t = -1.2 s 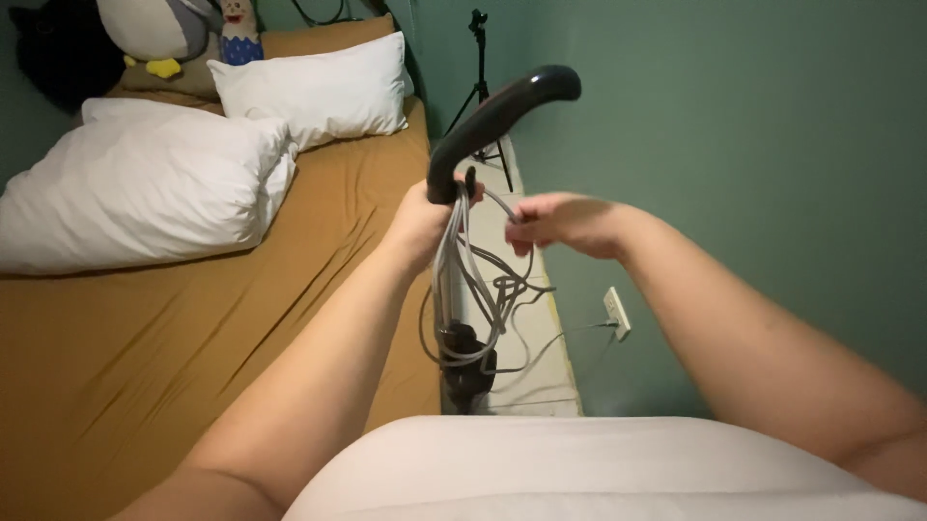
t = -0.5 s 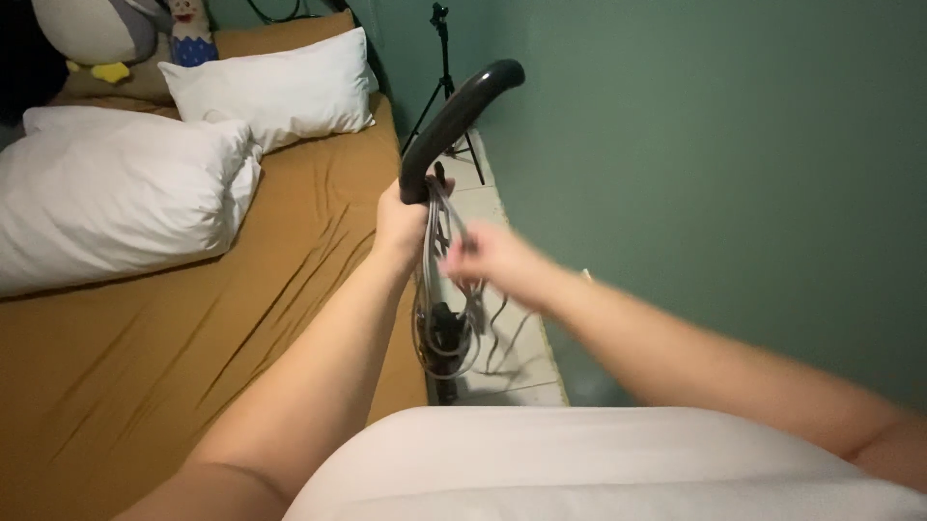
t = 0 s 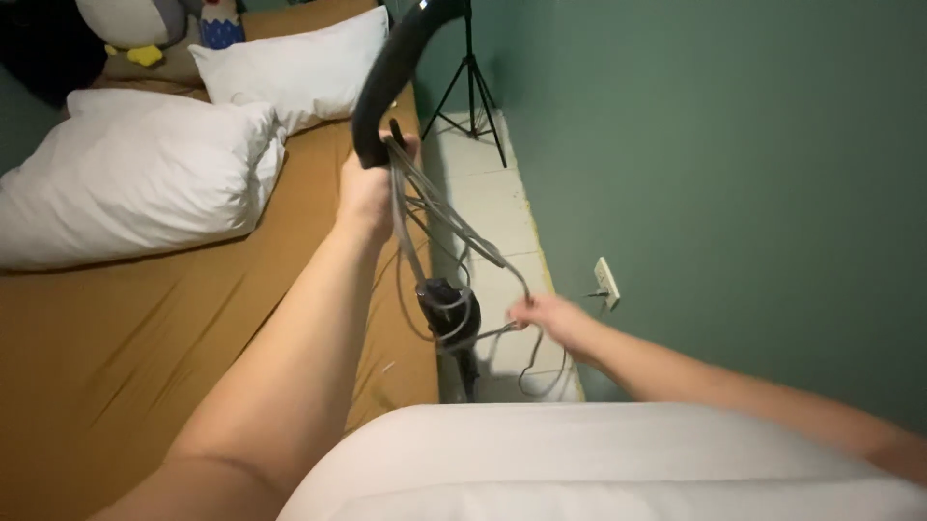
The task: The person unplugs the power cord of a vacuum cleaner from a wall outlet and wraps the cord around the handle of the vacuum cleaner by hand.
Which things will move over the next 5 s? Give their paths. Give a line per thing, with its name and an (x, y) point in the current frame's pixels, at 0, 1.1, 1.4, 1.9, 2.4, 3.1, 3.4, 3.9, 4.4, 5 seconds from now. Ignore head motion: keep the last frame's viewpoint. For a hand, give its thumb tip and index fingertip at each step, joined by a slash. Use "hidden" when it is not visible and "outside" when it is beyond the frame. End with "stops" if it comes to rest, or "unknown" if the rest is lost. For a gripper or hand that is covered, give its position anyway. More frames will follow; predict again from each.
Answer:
black stick vacuum cleaner: (398, 210) (425, 271) (436, 266) (387, 210) (406, 230) (447, 283) (449, 284) (431, 254) (412, 238) (389, 226)
gray power cord with plug: (452, 253) (444, 307) (469, 303) (428, 264) (424, 265) (467, 316) (472, 321) (454, 300) (438, 280) (396, 282)
left hand: (400, 136)/(400, 138) (461, 228)/(450, 201) (444, 236)/(441, 216) (401, 131)/(403, 143) (429, 146)/(427, 140) (466, 243)/(450, 198) (456, 256)/(438, 203) (454, 199)/(451, 205) (436, 167)/(426, 179) (417, 167)/(420, 178)
right hand: (519, 313)/(514, 320) (481, 198)/(485, 197) (452, 217)/(465, 217) (503, 393)/(495, 391) (550, 304)/(564, 311) (490, 208)/(486, 213) (471, 238)/(484, 234) (486, 350)/(475, 352) (509, 386)/(505, 391) (511, 366)/(514, 372)

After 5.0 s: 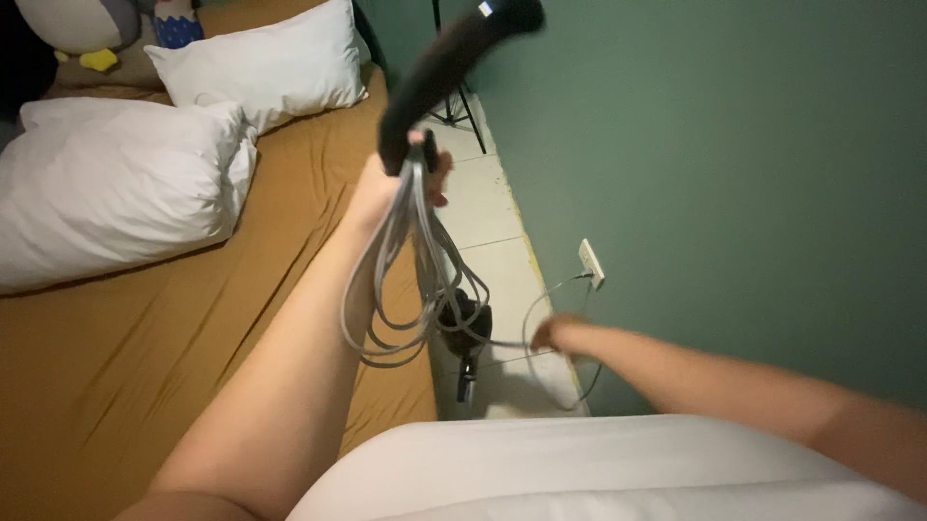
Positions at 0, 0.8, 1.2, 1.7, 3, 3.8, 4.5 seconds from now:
black stick vacuum cleaner: (417, 210) (484, 277) (473, 262) (445, 233) (422, 183) (437, 213) (447, 177)
gray power cord with plug: (413, 268) (482, 330) (494, 309) (460, 288) (453, 291) (444, 247) (462, 225)
left hand: (443, 147)/(444, 159) (518, 262)/(508, 263) (493, 242)/(491, 230) (470, 207)/(471, 199) (441, 173)/(435, 162) (454, 173)/(428, 149) (473, 119)/(458, 104)
right hand: (534, 344)/(536, 349) (526, 209)/(523, 213) (502, 253)/(506, 253) (553, 307)/(550, 312) (492, 231)/(495, 242) (461, 141)/(456, 156) (525, 258)/(508, 262)

